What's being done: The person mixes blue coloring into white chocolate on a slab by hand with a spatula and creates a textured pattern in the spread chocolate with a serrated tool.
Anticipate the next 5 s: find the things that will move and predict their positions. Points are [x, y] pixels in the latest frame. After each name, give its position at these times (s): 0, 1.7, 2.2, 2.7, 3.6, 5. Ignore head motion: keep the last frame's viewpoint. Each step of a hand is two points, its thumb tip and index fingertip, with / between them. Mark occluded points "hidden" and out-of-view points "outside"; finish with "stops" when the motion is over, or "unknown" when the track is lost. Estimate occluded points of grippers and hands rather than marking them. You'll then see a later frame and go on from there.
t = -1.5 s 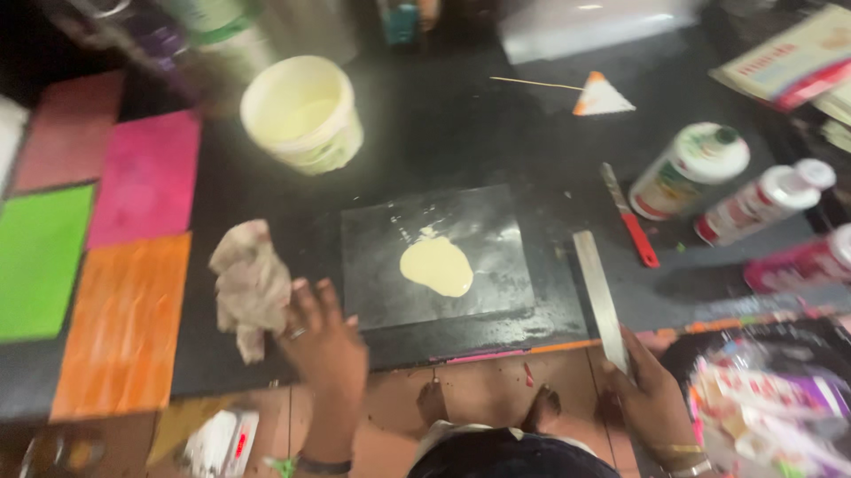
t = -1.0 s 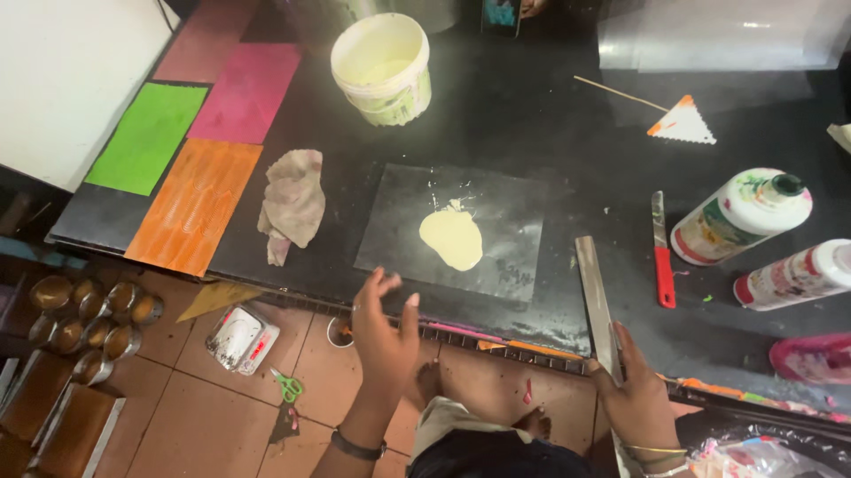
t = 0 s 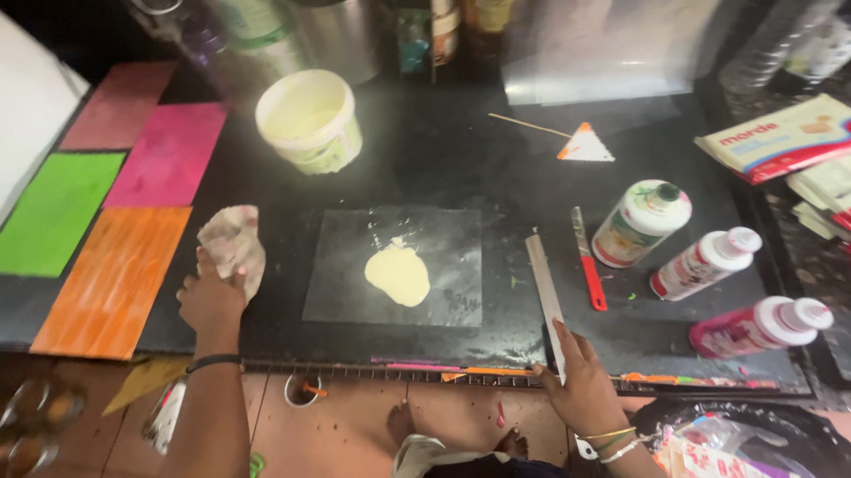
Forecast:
white coloring bottle with blue label: hidden outside hidden hidden [403, 206] [430, 221]
right hand: [538, 367]/[559, 317] outside unknown

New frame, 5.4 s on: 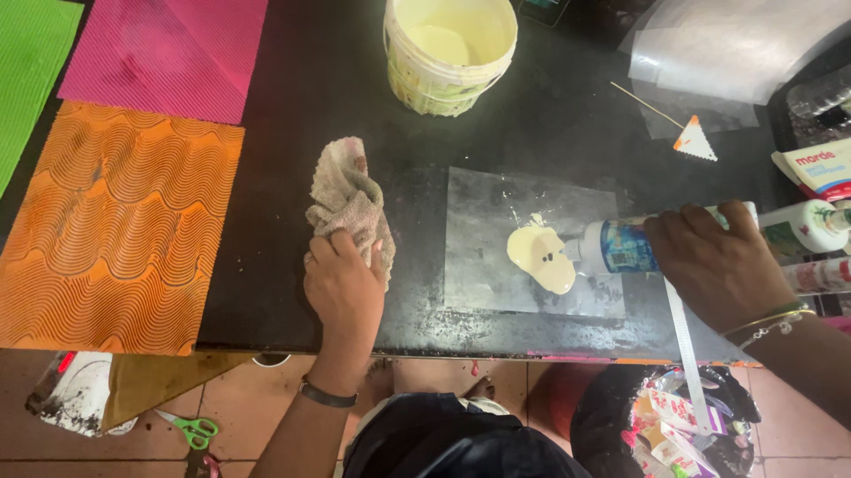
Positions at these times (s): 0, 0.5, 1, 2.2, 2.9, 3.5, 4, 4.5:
stained beige cloth: [350, 212] [349, 213] [351, 214] [352, 212] [312, 220] [325, 215] [316, 209] [342, 217]
white coloring bottle with blue label: [662, 242] [659, 240] [661, 243] outside hidden hidden hidden hidden
left hand: [379, 244]/[346, 247] [378, 243]/[345, 249] [379, 245]/[345, 243] [364, 277]/[343, 248] [323, 285]/[311, 255] [341, 284]/[327, 269] [329, 282]/[319, 272] [352, 281]/[342, 265]
right hand: [673, 255]/[660, 226] [667, 254]/[657, 228] [665, 260]/[652, 230] outside [835, 340]/[838, 345] unknown

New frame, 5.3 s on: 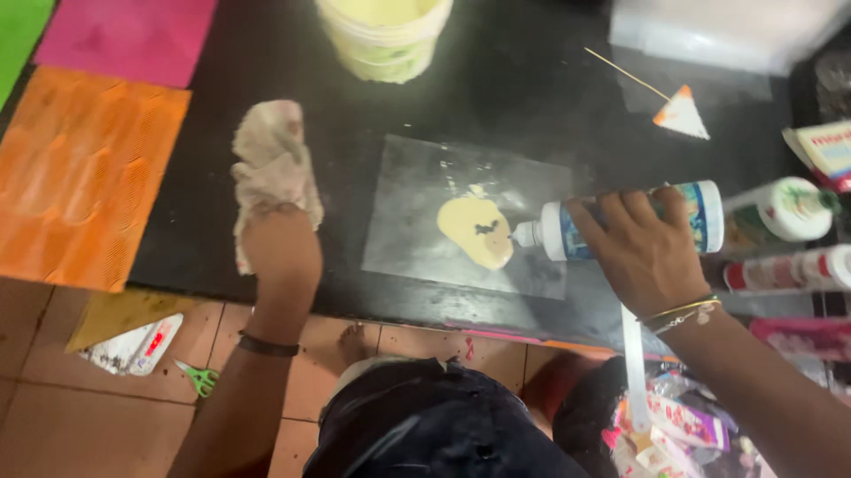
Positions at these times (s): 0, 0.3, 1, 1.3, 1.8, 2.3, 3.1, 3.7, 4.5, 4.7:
white coloring bottle with blue label: [628, 223] [584, 202] [615, 212] [771, 197] outside hidden hidden hidden hidden hidden
pink coloring bottle with white cap: [803, 337] [803, 337] [803, 337] [803, 337] [803, 337] [803, 337] [784, 363] [536, 225] stops
right hand: [605, 233]/[577, 199] [566, 214]/[536, 184] [597, 216]/[566, 179] [664, 226]/[701, 170] [819, 382]/outside [767, 389]/[825, 385] [757, 334]/[786, 333] [562, 226]/[544, 203] [557, 217]/[539, 201] [563, 219]/[543, 203]

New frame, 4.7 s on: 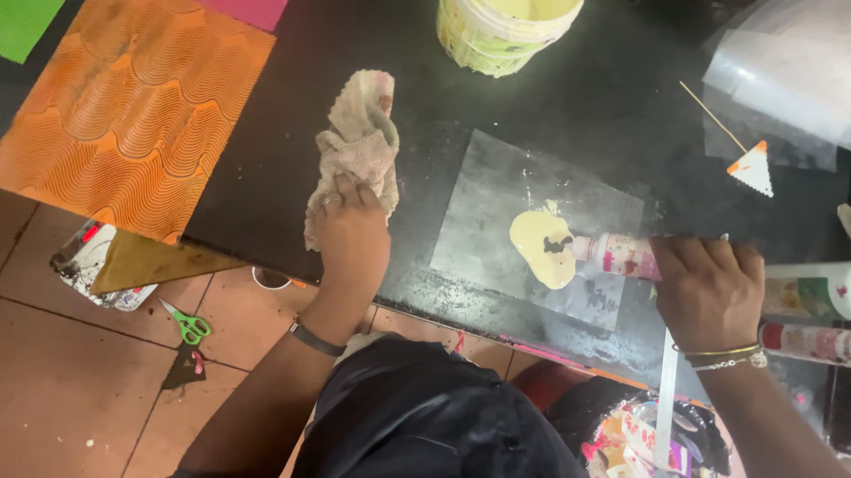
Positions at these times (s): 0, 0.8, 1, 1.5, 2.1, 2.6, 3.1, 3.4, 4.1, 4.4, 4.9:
long steel ruler: [668, 372] [668, 372] [668, 372] [668, 372] [684, 384] [592, 310] [573, 326] [564, 324] [577, 320] [548, 309] [569, 302]
stained beige cloth: [356, 153] [363, 150] [368, 151] [376, 163] [372, 165] [368, 154] [370, 149] stops
pink coloring bottle with white cap: [644, 258] [773, 326] [825, 402] [836, 416] stops
right hand: [674, 263]/[657, 242] [723, 345]/[764, 338] [774, 386]/[822, 395] [677, 430]/[749, 438] [636, 412]/[643, 382] [596, 376]/[606, 332] [569, 397]/[583, 354] [555, 391]/[570, 359] [564, 374]/[581, 347] [542, 372]/[555, 341] [551, 359]/[572, 328]

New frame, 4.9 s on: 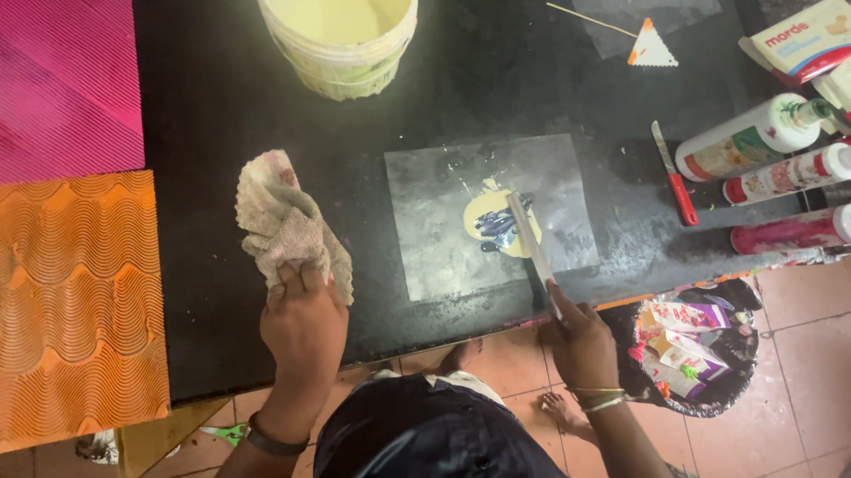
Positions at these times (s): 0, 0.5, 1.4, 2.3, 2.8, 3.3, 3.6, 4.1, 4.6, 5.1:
long steel ruler: [540, 260] [549, 273] [548, 294] [563, 277] [504, 276] [526, 287] [553, 260] [569, 276] [524, 276] [526, 246]
stained beige cloth: [293, 231] [293, 232] [296, 233] [290, 252] stops
left hand: [327, 276]/[307, 266] [324, 276]/[306, 269] [328, 275]/[302, 266] [403, 297]/[394, 288] [409, 298]/[404, 286] stops
right hand: [549, 319]/[553, 284] [557, 335]/[556, 301] [561, 352]/[559, 316] [561, 329]/[569, 297] [525, 335]/[524, 300] [566, 344]/[555, 311] [575, 321]/[569, 282] [570, 341]/[578, 305] [535, 339]/[542, 305] [554, 302]/[550, 270]

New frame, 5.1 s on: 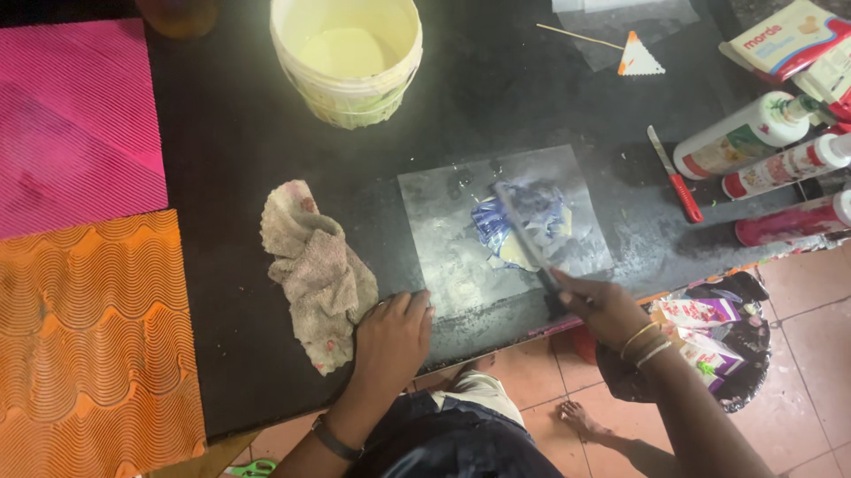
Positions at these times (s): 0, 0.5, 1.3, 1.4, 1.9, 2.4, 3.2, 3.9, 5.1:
long steel ruler: [532, 250] [492, 269] [546, 256] [526, 272] [544, 245] [496, 281] [537, 239] [531, 216] [547, 259]
right hand: [566, 300]/[559, 270] [537, 330]/[527, 299] [564, 316]/[558, 291] [558, 324]/[555, 297] [560, 301]/[555, 273] [546, 344]/[527, 313] [563, 288]/[557, 268] [549, 265]/[542, 239] [555, 319]/[552, 286]

